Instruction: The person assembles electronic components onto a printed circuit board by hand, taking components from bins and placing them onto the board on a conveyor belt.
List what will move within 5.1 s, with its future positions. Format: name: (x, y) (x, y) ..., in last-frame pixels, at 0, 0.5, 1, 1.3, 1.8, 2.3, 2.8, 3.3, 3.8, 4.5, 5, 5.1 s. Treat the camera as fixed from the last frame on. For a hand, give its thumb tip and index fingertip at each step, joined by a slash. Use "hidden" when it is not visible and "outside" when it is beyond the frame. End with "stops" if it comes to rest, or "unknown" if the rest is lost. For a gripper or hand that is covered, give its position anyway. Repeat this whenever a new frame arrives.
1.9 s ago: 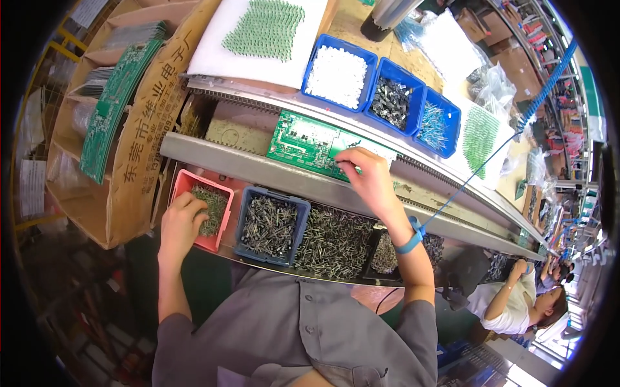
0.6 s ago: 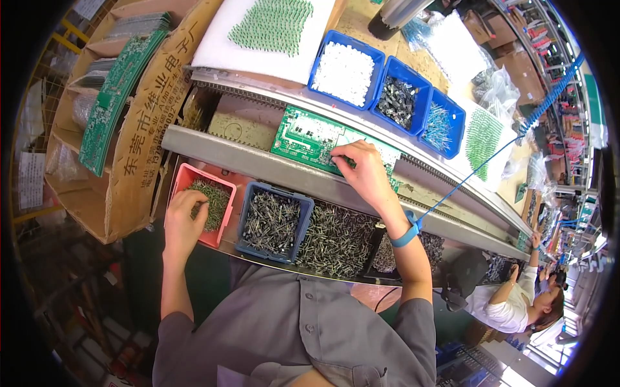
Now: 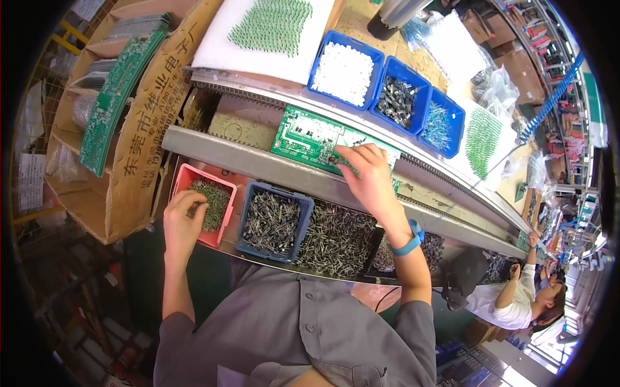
small black leaded component: hidden hidden hidden hidden hidden hidden hidden (438, 227) (413, 194) (406, 182) (391, 178) (390, 179)
left hand: (203, 206)/(202, 199) (199, 202)/(200, 194) (297, 161)/(299, 157) (310, 157)/(311, 153) (311, 156)/(313, 155) (314, 160)/(314, 157) (313, 159)/(314, 156) (312, 159)/(313, 156) (310, 160)/(312, 157) (312, 161)/(313, 160) (300, 165)/(303, 159) (279, 170)/(282, 162)
right hand: (341, 166)/(338, 156) (430, 258)/(435, 253) (414, 263)/(420, 259) (414, 262)/(419, 258) (413, 263)/(418, 259) (414, 262)/(417, 259) (432, 255)/(433, 251) (438, 234)/(440, 228) (414, 200)/(420, 194) (410, 192)/(411, 183) (395, 184)/(394, 179) (395, 184)/(394, 180)

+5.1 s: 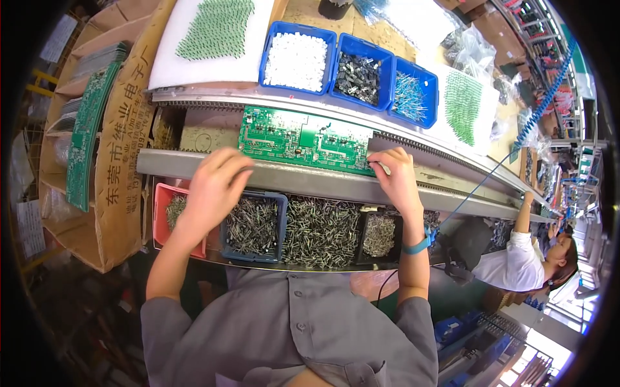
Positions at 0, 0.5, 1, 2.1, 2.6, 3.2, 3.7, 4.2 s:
left hand: (246, 172)/(246, 164) (192, 225)/(190, 211) (187, 216)/(186, 213) (175, 209)/(177, 203) (294, 237)/(299, 236) (248, 196)/(244, 159) (89, 155)/(74, 144) (94, 159)/(78, 151)
right hand: (373, 164)/(371, 160) (373, 163)/(370, 159) (373, 165)/(370, 162) (370, 167)/(366, 164) (306, 241)/(302, 232) (357, 178)/(354, 171) (360, 168)/(359, 163) (361, 170)/(359, 164)

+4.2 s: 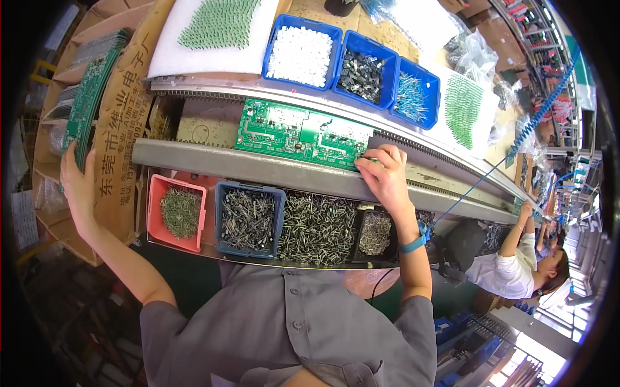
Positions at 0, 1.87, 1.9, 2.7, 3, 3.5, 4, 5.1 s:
green printed circuit board: (306, 134) (455, 176) (461, 179) (485, 191) stops
green printed circuit board: (83, 118) (78, 111) (76, 101) (311, 134) stops
left hand: (87, 148)/(72, 140) (83, 149)/(63, 134) (80, 150)/(60, 135) (282, 160)/(297, 123) (282, 158)/(295, 127) (290, 156)/(297, 131) (290, 152)/(297, 132) (301, 41)/(300, 38)
right hand: (360, 168)/(358, 162) (433, 183)/(425, 173) (442, 185)/(435, 177) (405, 170)/(403, 163) (399, 162)/(396, 156) (321, 72)/(321, 63) (300, 64)/(299, 62) (329, 130)/(326, 126)

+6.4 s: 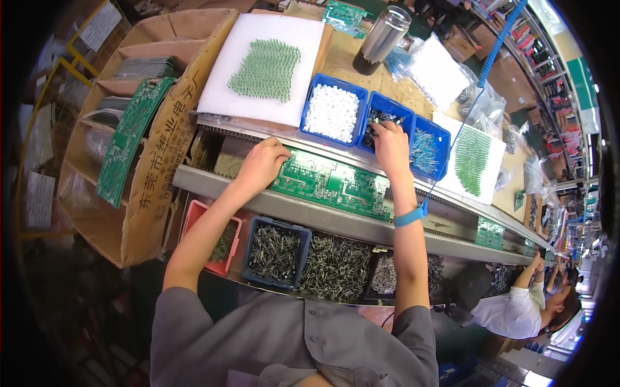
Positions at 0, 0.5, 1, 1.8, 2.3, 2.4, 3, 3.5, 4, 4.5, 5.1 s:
small black component: hidden (380, 128) (380, 136) (384, 145) (387, 139) (386, 140) (365, 177) (348, 193) (348, 192) hidden hidden
left hand: (283, 157)/(286, 154) (285, 161)/(287, 158) (290, 160)/(294, 147) (301, 157)/(303, 151) (280, 154)/(281, 148) (281, 154)/(282, 148) (281, 154)/(282, 150) (283, 155)/(284, 151) (285, 156)/(286, 152) (285, 161)/(287, 153) (320, 218)/(326, 197)
right hand: (377, 136)/(372, 126) (385, 133)/(381, 129) (381, 139)/(380, 133) (387, 150)/(385, 143) (388, 144)/(387, 139) (388, 144)/(387, 139) (369, 179)/(368, 174) (351, 195)/(349, 191) (351, 193)/(350, 190) (354, 175)/(354, 171) (353, 175)/(352, 172)

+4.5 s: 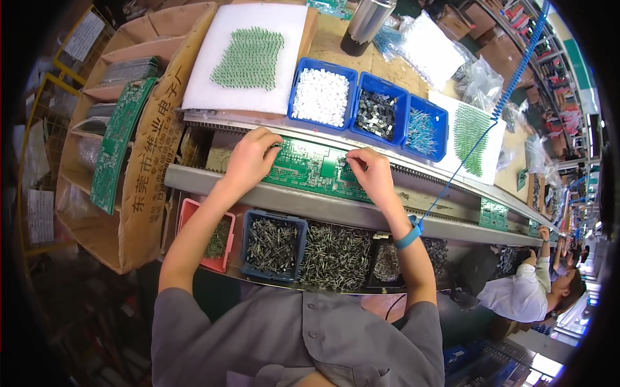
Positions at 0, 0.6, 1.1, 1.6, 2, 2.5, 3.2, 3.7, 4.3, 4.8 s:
small blue leaded component: hidden hidden hidden (410, 134) (387, 153) (345, 188) (283, 137) stops
left hand: (276, 150)/(277, 142) (316, 207)/(320, 184) (315, 207)/(321, 184) (314, 206)/(320, 183) (331, 196)/(337, 181) (342, 196)/(341, 191) (276, 137)/(280, 132) stops
right hand: (349, 160)/(349, 156) (347, 160)/(346, 157) (346, 164)/(346, 159) (410, 134)/(413, 132) (389, 172)/(387, 170) (354, 193)/(354, 186) (415, 145)/(411, 143) (419, 141)/(416, 137) stops

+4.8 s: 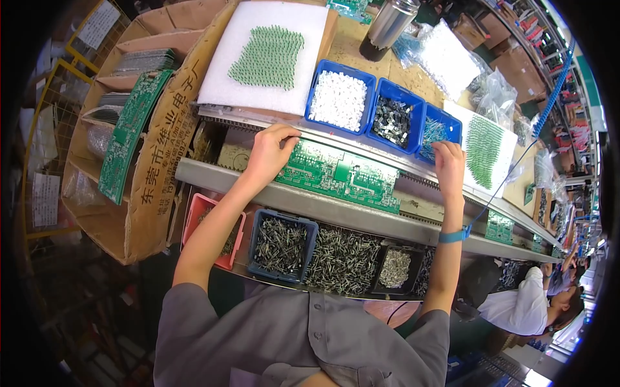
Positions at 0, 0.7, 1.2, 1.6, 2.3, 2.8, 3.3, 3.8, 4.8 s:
small blue leaded component: hidden (433, 154) (393, 163) (376, 163) (366, 159) (362, 162) (357, 161) hidden hidden
left hand: (295, 138)/(297, 132) (295, 139)/(294, 135) (297, 142)/(297, 138) (281, 91)/(280, 85) (281, 91)/(281, 85) (285, 98)/(285, 92) (331, 174)/(330, 169) (339, 182)/(339, 178) (340, 185)/(337, 181)
right hand: (437, 151)/(434, 145) (434, 160)/(434, 150) (396, 166)/(395, 159) (378, 166)/(378, 159) (368, 162)/(367, 156) (367, 164)/(365, 160) (364, 164)/(361, 159) (396, 159)/(394, 151) (468, 178)/(469, 173)

